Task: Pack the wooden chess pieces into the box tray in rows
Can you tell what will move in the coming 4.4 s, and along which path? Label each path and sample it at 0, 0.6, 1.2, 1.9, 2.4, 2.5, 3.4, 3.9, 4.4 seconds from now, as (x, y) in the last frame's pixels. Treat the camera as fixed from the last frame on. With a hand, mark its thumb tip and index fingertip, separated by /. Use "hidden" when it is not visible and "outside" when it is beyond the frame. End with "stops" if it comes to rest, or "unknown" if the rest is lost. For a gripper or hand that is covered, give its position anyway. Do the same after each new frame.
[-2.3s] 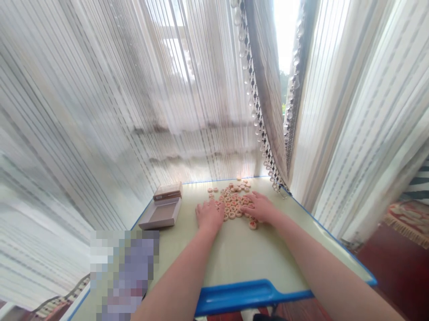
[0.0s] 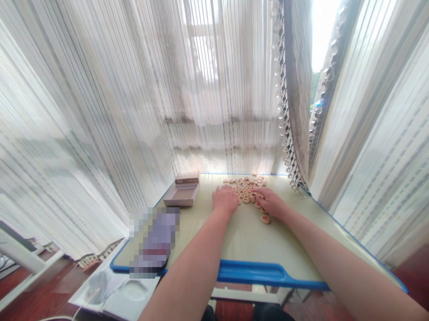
white cardboard box tray: (182, 193) (182, 193) (182, 193) (182, 193) (176, 203) (177, 205) (250, 203) (240, 246) (245, 243)
left hand: (236, 194)/(232, 188) (235, 187)/(230, 184) (226, 189)/(224, 185) (192, 199)/(193, 190) (192, 202)/(191, 199) (189, 203)/(191, 199) (233, 209)/(232, 193) (228, 210)/(231, 212) (234, 221)/(228, 223)
right hand: (257, 197)/(251, 192) (250, 201)/(246, 193) (247, 201)/(241, 193) (216, 202)/(204, 197) (217, 201)/(212, 192) (216, 200)/(212, 189) (259, 197)/(254, 179) (252, 215)/(247, 213) (258, 204)/(253, 201)

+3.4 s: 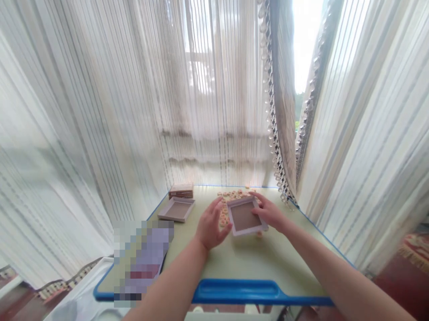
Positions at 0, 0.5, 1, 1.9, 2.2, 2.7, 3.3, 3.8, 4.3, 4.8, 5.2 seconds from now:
white cardboard box tray: (245, 217) (236, 262) (241, 260) (251, 247) (252, 238) stops
left hand: (229, 223)/(228, 207) (224, 224)/(227, 226) (230, 236)/(224, 238) (233, 228)/(234, 231) (233, 211)/(236, 215) (231, 223)/(229, 226) (226, 203)/(227, 203) (216, 207)/(223, 206) (224, 206)/(222, 207) (222, 207)/(223, 206) (225, 205)/(228, 206)
right hand: (254, 210)/(249, 192) (248, 229)/(242, 227) (252, 217)/(247, 214) (254, 218)/(249, 218) (266, 212)/(265, 212) (259, 212)/(262, 215) (267, 206)/(262, 204) (264, 208)/(260, 206) (263, 204)/(261, 208) (260, 206)/(258, 205) (251, 212)/(246, 208)

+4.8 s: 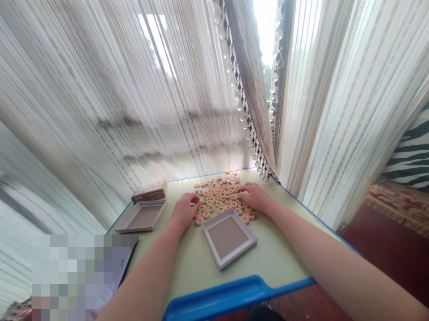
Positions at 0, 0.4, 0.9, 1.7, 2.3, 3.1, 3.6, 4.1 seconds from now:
left hand: (198, 204)/(199, 203) (200, 202)/(204, 201) (205, 210)/(210, 202) (203, 206)/(205, 206) (201, 205)/(209, 201) (210, 206)/(210, 210) (207, 202)/(211, 199) (197, 204)/(205, 201)
right hand: (239, 194)/(237, 193) (230, 203)/(224, 199) (229, 205)/(224, 206) (220, 206)/(215, 203) (220, 207)/(215, 205) (228, 195)/(225, 198) (230, 191)/(229, 195) (232, 190)/(229, 186)

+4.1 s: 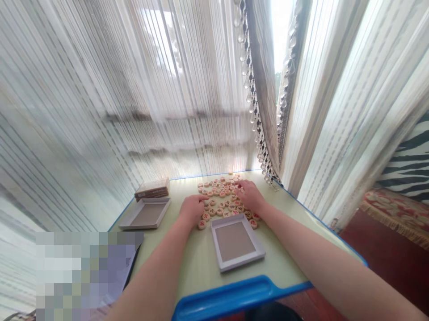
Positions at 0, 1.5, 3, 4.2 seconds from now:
left hand: (202, 202)/(209, 200) (202, 200)/(207, 200) (211, 202)/(214, 204) (208, 204)/(214, 205)
right hand: (237, 189)/(234, 185) (224, 182)/(222, 182) (223, 184)/(222, 184) (221, 188)/(217, 189)

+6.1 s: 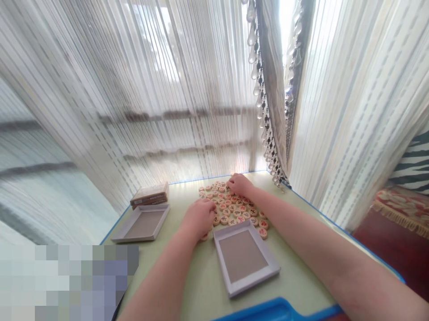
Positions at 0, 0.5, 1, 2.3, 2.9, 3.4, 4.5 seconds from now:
left hand: (211, 210)/(216, 211) (211, 210)/(217, 210) (210, 209)/(216, 210) (201, 206)/(208, 200) (190, 212)/(196, 201) (185, 208)/(191, 199) (190, 205)/(195, 200)
right hand: (227, 181)/(230, 187) (231, 187)/(233, 187) (231, 187)/(230, 183) (234, 188)/(234, 192) (224, 186)/(221, 184) (239, 191)/(231, 182) (239, 191)/(237, 189)

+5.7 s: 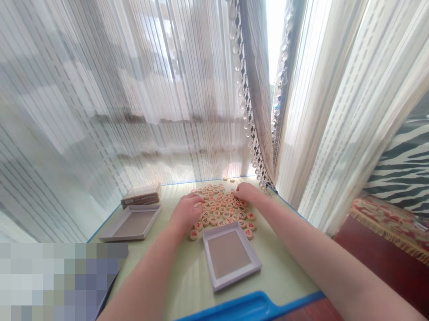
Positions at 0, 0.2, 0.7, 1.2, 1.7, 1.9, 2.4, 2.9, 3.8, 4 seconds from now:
white cardboard box tray: (230, 255) (230, 255) (230, 255) (230, 255) (230, 255) (230, 255) (233, 256) (229, 245) (229, 256) (231, 255)
round wooden chess piece: hidden hidden hidden (245, 202) (230, 211) (229, 212) (230, 209) (232, 211) (214, 235) (213, 234)
left hand: (199, 206)/(205, 205) (209, 215)/(219, 217) (206, 211)/(213, 212) (205, 214)/(208, 212) (205, 221)/(206, 224) (206, 230)/(207, 233) (211, 230)/(214, 235) (211, 222)/(210, 228) (207, 225)/(212, 226) (206, 225)/(210, 227)
right hand: (233, 193)/(236, 195) (237, 196)/(238, 196) (246, 194)/(240, 193) (245, 198)/(245, 198) (229, 214)/(227, 216) (226, 213)/(229, 214) (229, 212)/(228, 211) (230, 211)/(233, 211) (215, 240)/(214, 237) (215, 237)/(212, 231)

